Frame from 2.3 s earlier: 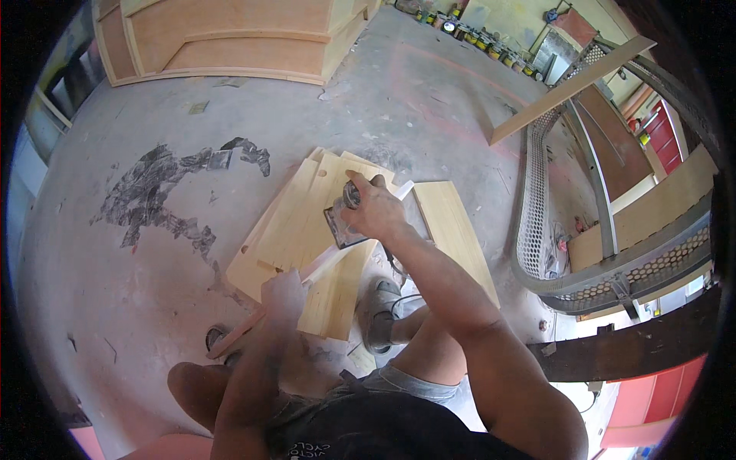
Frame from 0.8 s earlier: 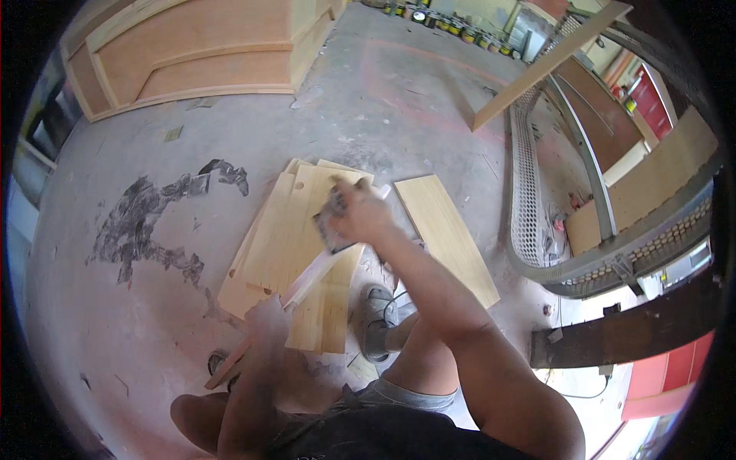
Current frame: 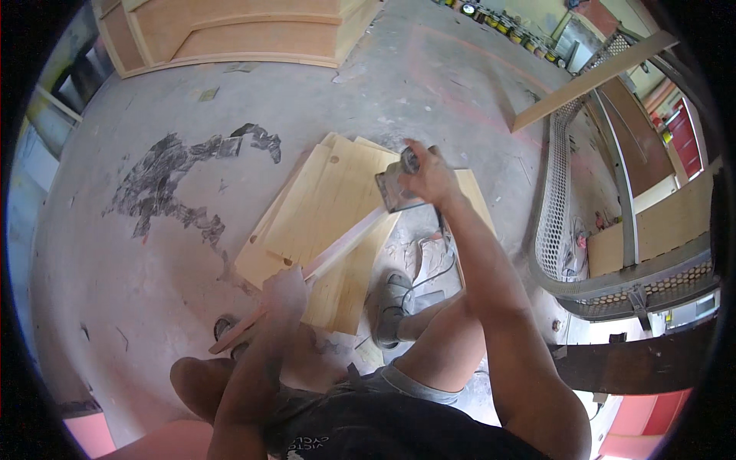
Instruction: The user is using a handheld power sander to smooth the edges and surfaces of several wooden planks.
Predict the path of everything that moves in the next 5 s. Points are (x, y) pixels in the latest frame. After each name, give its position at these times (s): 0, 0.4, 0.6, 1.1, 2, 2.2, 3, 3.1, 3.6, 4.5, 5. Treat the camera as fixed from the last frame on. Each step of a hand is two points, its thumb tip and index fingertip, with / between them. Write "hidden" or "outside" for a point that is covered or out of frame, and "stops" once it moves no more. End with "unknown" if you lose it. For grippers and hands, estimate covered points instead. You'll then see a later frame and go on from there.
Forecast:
handheld power sander: (403, 181) (328, 242) (352, 221) (441, 167) (389, 172) (368, 196) (383, 182) (360, 209) (389, 185) (399, 178) (337, 251)
light wooden plank with whitish edge: (342, 246) (364, 232) (326, 257) (341, 236) (340, 241) (343, 243) (343, 239) (340, 246) (347, 244) (351, 241) (371, 206)
left hand: (316, 279)/(298, 279) (314, 282)/(302, 278) (308, 288)/(294, 282) (301, 286)/(287, 284) (303, 297)/(292, 285) (304, 298)/(296, 284) (308, 300)/(299, 288) (309, 300)/(300, 286) (314, 305)/(308, 291) (320, 309)/(315, 293) (322, 311)/(313, 293)
right hand: (405, 177)/(412, 140) (325, 247)/(330, 201) (349, 220)/(357, 178) (447, 165)/(469, 141) (386, 160)/(397, 130) (364, 188)/(369, 149) (382, 177)/(387, 139) (367, 206)/(366, 163) (391, 178)/(395, 141) (403, 173)/(413, 136) (347, 256)/(348, 207)

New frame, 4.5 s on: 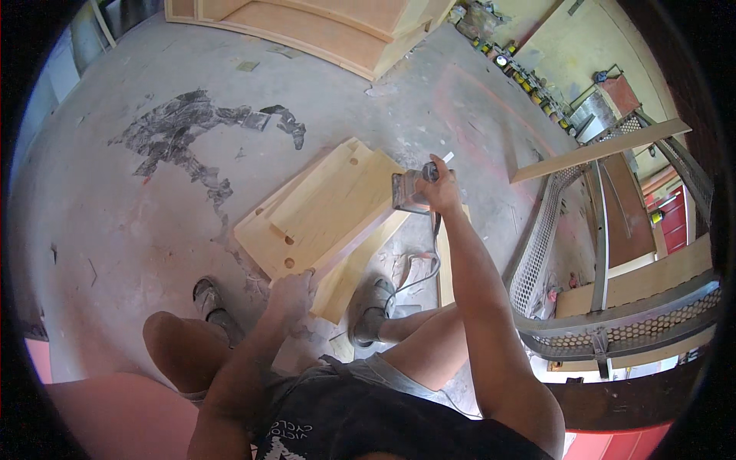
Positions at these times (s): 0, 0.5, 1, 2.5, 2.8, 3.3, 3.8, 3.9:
handheld power sander: (413, 189) (351, 233) (417, 181) (357, 237) (405, 191) (388, 204) (381, 202) (382, 201)
light wooden plank with whitish edge: (357, 232) (382, 206) (359, 225) (389, 204) (363, 226) (357, 237) (346, 238) (346, 238)
right hand: (418, 185)/(433, 156) (359, 240)/(372, 198) (420, 171)/(438, 151) (362, 238)/(383, 200) (410, 180)/(432, 157) (389, 198)/(411, 168) (386, 196)/(399, 161) (386, 194)/(398, 159)

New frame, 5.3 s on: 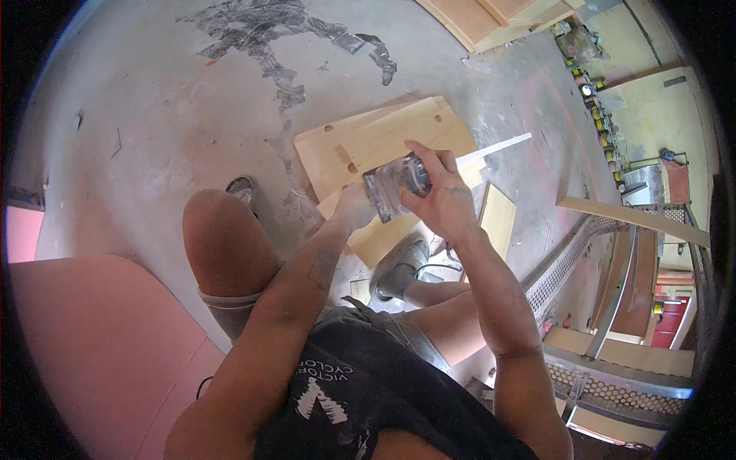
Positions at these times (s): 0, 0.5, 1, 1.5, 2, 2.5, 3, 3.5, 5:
handheld power sander: (397, 185) (420, 185) (437, 174) (439, 178) (421, 178) (408, 181) (413, 181) (439, 171) (469, 155)
light wooden plank with whitish edge: (458, 170) (477, 175) (402, 193) (402, 194) (387, 197) (462, 165) (470, 165) (401, 190) (423, 181)
right hand: (412, 192)/(418, 145) (422, 189)/(430, 143) (443, 174)/(455, 137) (450, 181)/(463, 142) (429, 182)/(441, 140) (422, 185)/(432, 141) (423, 184)/(436, 143) (447, 171)/(461, 137) (477, 152)/(493, 127)

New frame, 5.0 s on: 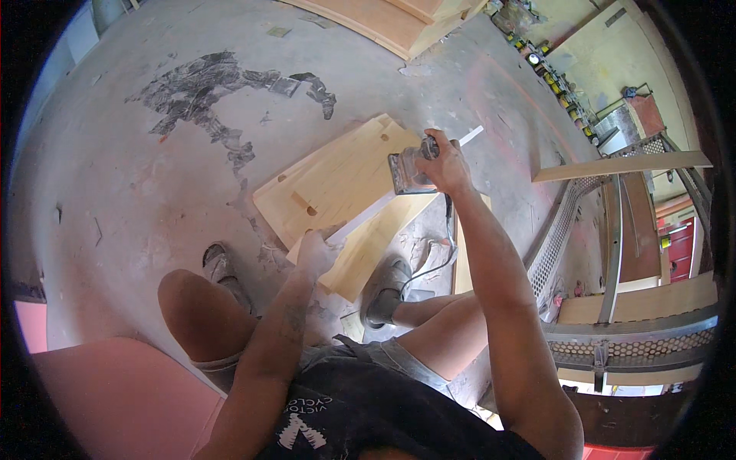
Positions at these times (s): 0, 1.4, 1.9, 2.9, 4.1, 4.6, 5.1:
handheld power sander: (412, 168) (406, 170) (393, 193) (421, 178) (362, 217) (435, 159) (456, 148)
light wooden plank with whitish edge: (376, 206) (373, 210) (365, 219) (384, 203) (398, 188) (390, 193) (385, 200)
right hand: (418, 163)/(429, 132) (414, 166)/(422, 132) (404, 194)/(408, 158) (425, 180)/(431, 147) (371, 222)/(371, 182) (438, 156)/(447, 129) (460, 143)/(468, 120)

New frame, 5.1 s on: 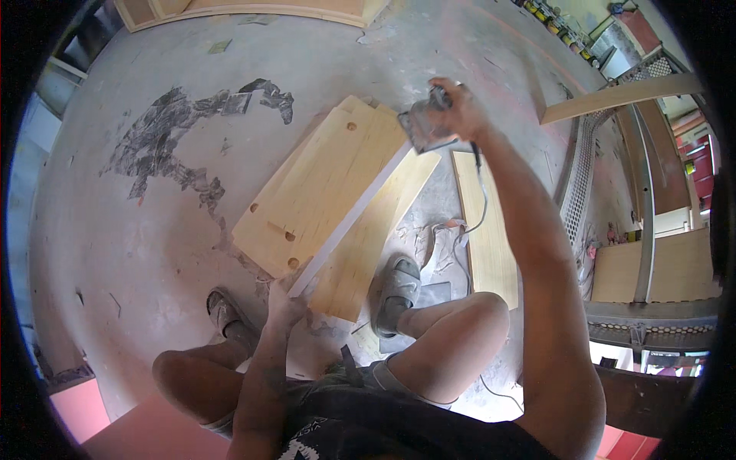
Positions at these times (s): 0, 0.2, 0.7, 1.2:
handheld power sander: (428, 122) (376, 177) (336, 245) (450, 100)
light wooden plank with whitish edge: (358, 208) (350, 215) (387, 176) (376, 186)
right hand: (430, 115)/(434, 83) (379, 176)/(381, 136) (341, 258)/(324, 211) (448, 95)/(450, 67)

